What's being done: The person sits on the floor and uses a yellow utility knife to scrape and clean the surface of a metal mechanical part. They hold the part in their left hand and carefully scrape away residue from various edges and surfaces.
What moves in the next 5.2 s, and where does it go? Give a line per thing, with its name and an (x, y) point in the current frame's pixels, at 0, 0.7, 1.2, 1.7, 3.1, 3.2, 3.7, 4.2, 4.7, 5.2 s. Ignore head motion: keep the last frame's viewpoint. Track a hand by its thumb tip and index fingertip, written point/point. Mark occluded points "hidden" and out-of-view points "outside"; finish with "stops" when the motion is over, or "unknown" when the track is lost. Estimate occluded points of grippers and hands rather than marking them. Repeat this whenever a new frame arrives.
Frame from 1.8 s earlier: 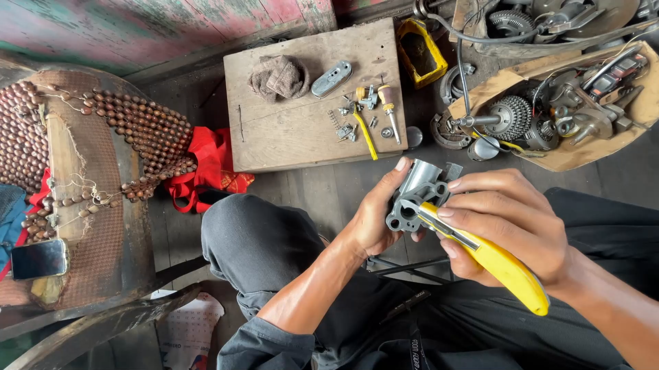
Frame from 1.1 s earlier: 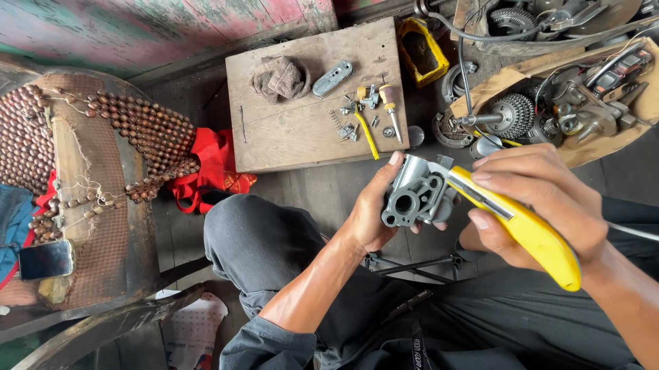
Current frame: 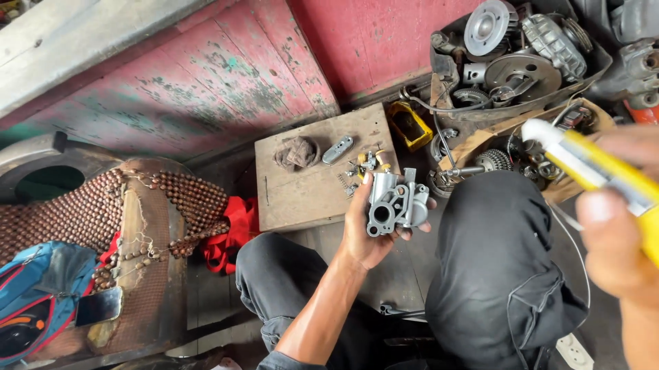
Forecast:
grey metal carburetor body: (396, 203) (377, 196) (364, 181) (389, 189) (373, 225) (362, 231) (362, 221) (388, 198) (400, 201) (410, 208)
yellow utility knife: (602, 175) (454, 202) (466, 167) (526, 158) (513, 290) (489, 283) (453, 250) (454, 215) (492, 209) (492, 205)
left hand: (369, 175)/(413, 187) (349, 172)/(390, 170) (333, 151)/(389, 162) (362, 162)/(420, 170) (340, 197)/(385, 196) (332, 201)/(376, 202) (339, 191)/(379, 190) (362, 175)/(398, 173) (370, 182)/(403, 172) (375, 194)/(405, 171)
right hand: (596, 190)/(600, 141) (411, 186)/(417, 158) (427, 149)/(437, 122) (477, 143)/(494, 109) (455, 260)/(469, 216) (433, 257)/(448, 210) (401, 221)/(398, 195) (414, 205)/(410, 187) (455, 201)/(455, 172) (453, 202)/(449, 173)

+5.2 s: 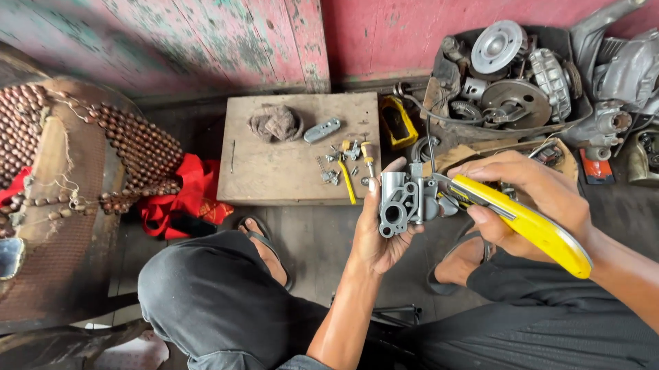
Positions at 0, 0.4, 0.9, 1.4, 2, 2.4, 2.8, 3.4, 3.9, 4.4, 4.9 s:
grey metal carburetor body: (408, 201) (413, 212) (419, 219) (425, 223) (417, 218) (422, 217) (418, 214) (418, 217) (422, 217) (420, 210) (419, 210)
yellow utility knife: (517, 219) (508, 229) (493, 245) (502, 250) (493, 245) (503, 240) (498, 236) (498, 237) (496, 240) (493, 235) (488, 233)
left hand: (375, 180)/(407, 160) (383, 189)/(417, 169) (393, 193)/(428, 193) (401, 195)/(437, 197) (394, 195)/(433, 199) (397, 194)/(431, 183) (395, 191)/(433, 184) (395, 194)/(441, 199) (401, 197)/(438, 199) (397, 193)/(426, 189) (398, 192)/(430, 188)
right hand: (472, 208)/(474, 175) (465, 225)/(458, 195) (447, 236)/(443, 208) (454, 239)/(449, 215) (448, 239)/(434, 212) (458, 239)/(444, 209) (454, 236)/(441, 209) (453, 240)/(442, 211) (451, 238)/(444, 209) (449, 232)/(442, 203) (446, 230)/(438, 199)

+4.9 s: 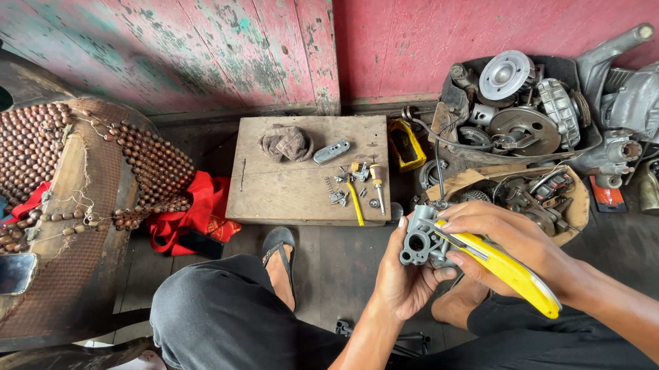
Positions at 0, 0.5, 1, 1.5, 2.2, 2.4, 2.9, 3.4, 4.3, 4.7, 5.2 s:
yellow utility knife: (496, 262) (503, 271) (509, 267) (513, 267) (500, 285) (503, 277) (507, 272) (510, 269) (513, 275) (512, 275) (503, 271)
left hand: (406, 218)/(437, 214) (409, 222)/(433, 215) (407, 221)/(435, 210) (408, 223)/(443, 220) (402, 226)/(424, 217) (406, 235)/(424, 217) (406, 231)/(433, 208) (404, 234)/(437, 204) (395, 230)/(447, 211) (397, 229)/(454, 221) (389, 229)/(438, 220)
right hand: (455, 258)/(447, 228) (459, 266)/(452, 236) (462, 264)/(455, 235) (463, 262)/(458, 235) (450, 270)/(441, 244) (452, 265)/(445, 240) (457, 262)/(452, 234) (462, 256)/(457, 231) (466, 257)/(464, 232) (466, 261)/(463, 231) (458, 258)/(454, 227)

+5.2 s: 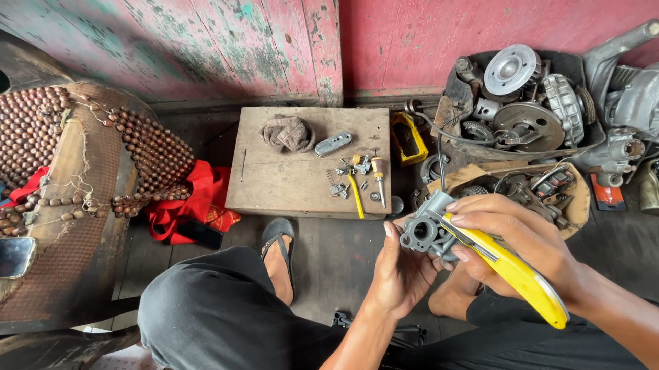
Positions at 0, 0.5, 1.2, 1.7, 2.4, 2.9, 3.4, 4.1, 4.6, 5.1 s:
yellow utility knife: (506, 264) (502, 262) (502, 259) (498, 268) (499, 268) (498, 261) (492, 261) (495, 257) stops
left hand: (390, 221)/(439, 213) (388, 220)/(434, 213) (389, 220)/(431, 211) (390, 220)/(436, 204) (394, 224)/(436, 203) (393, 222)/(439, 206) (394, 220)/(434, 199) (396, 221)/(441, 205) (396, 220)/(438, 200) (396, 219)/(441, 205)

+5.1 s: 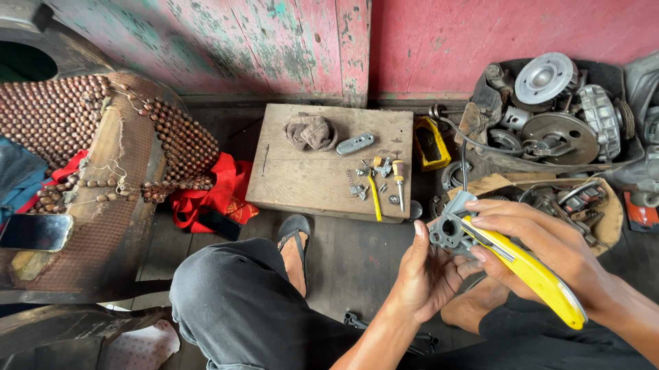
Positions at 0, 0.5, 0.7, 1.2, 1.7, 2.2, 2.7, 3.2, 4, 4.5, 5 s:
left hand: (419, 223)/(466, 212) (417, 221)/(470, 213) (416, 221)/(471, 212) (416, 221)/(471, 213) (418, 222)/(466, 212) (417, 221)/(466, 213) (416, 220)/(470, 209) (418, 223)/(469, 215) (423, 223)/(458, 210) stops

